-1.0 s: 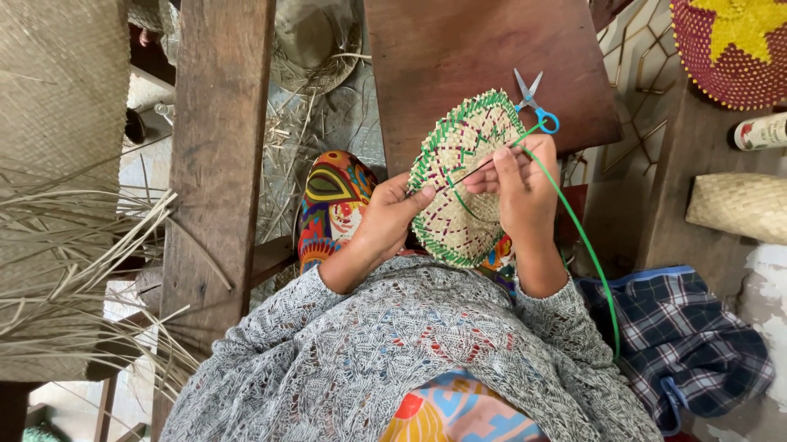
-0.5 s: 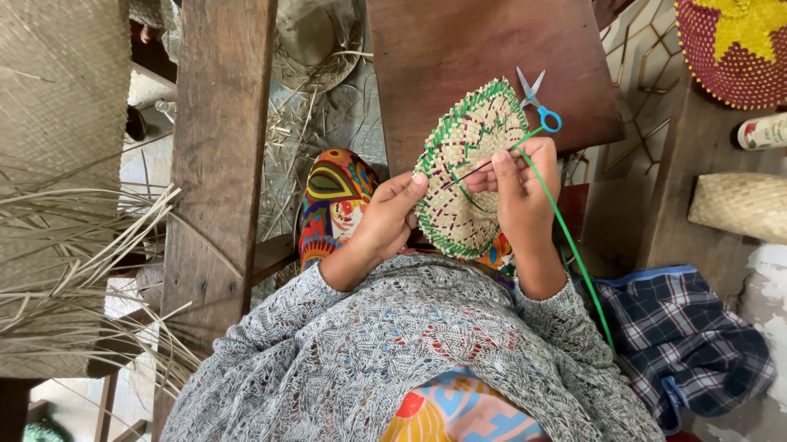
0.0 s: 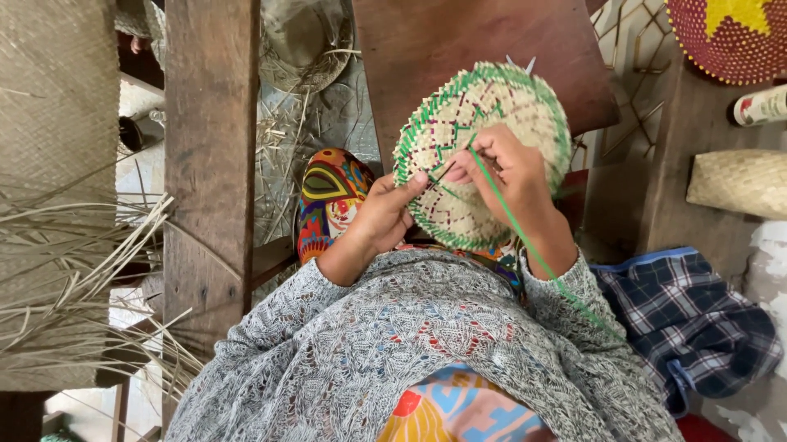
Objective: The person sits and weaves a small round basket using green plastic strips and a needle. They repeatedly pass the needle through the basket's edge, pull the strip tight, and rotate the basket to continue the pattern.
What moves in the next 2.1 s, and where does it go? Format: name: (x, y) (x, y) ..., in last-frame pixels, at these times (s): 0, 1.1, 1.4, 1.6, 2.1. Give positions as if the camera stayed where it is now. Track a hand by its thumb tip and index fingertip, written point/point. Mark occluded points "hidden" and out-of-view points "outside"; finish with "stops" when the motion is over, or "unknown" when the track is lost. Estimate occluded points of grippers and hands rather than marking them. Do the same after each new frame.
small round woven basket with green trim: (481, 155) (463, 161) (461, 163) (465, 167) (469, 157)
green plastic strip: (521, 233) (568, 214) (562, 217) (573, 211) (542, 223)
right hand: (459, 151)/(471, 154) (463, 141)/(474, 139) stops

